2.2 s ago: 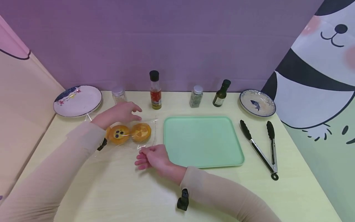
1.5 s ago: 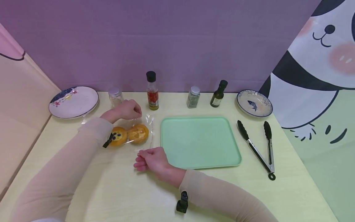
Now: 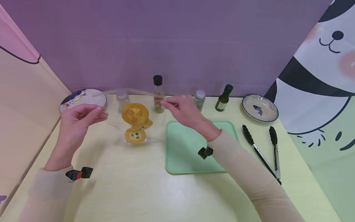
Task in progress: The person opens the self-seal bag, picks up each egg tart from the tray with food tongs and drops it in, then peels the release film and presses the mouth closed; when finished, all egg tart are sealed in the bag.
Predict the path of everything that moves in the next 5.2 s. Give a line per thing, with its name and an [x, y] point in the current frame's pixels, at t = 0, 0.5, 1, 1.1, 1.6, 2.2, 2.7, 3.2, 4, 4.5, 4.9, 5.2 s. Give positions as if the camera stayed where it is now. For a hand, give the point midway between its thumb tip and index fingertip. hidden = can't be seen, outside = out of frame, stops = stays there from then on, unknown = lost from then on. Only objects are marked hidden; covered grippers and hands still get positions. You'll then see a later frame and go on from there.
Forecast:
left hand: [98, 110] [95, 110] [93, 113] [93, 113] [94, 108] [96, 105] [99, 103] [105, 100] [111, 99] [113, 99] stops
right hand: [157, 105] [155, 100] [152, 102] [152, 103] [155, 102] [155, 102] [156, 99] [155, 94] [113, 98] [110, 97] [110, 94] [110, 93]

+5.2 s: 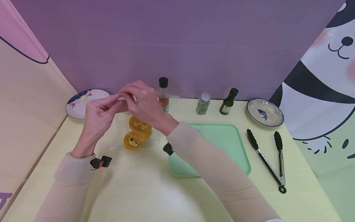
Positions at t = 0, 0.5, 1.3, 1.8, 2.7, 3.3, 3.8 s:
clear self-seal bag of egg tarts: [139, 126] [139, 127] [138, 126] [137, 125] [135, 125] [135, 124] [132, 122]
thin clear release film strip: hidden hidden hidden hidden hidden [128, 93] [137, 87]
right hand: [118, 95] [119, 94] [119, 93] [116, 95] [118, 92] [121, 88] [137, 76]

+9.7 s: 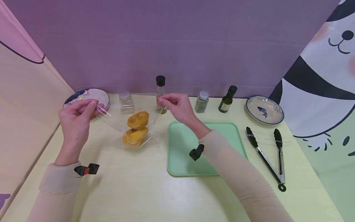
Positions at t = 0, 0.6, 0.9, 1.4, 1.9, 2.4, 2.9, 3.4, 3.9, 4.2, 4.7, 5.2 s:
clear self-seal bag of egg tarts: [134, 123] [136, 122] [136, 122] [137, 122] [137, 122] [138, 124] [140, 128] [139, 127] [136, 127] [135, 126] [135, 127] [134, 131]
left hand: [94, 102] [94, 103] [95, 104] [93, 101] [97, 104] [101, 108] [110, 108] [110, 108] [105, 111] [102, 110] [97, 109] [94, 118]
right hand: [154, 101] [154, 100] [154, 101] [155, 102] [154, 103] [152, 103] [119, 113] [124, 114] [145, 114] [151, 112] [154, 110] [156, 117]

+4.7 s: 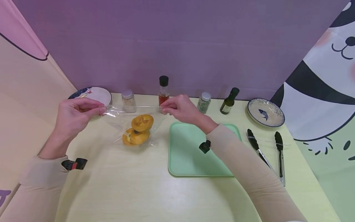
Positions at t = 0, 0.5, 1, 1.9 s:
clear self-seal bag of egg tarts: [138, 126] [137, 131] [135, 154] [140, 145]
left hand: [100, 108] [97, 117] [98, 123] [115, 117]
right hand: [157, 111] [159, 118] [156, 125] [159, 119]

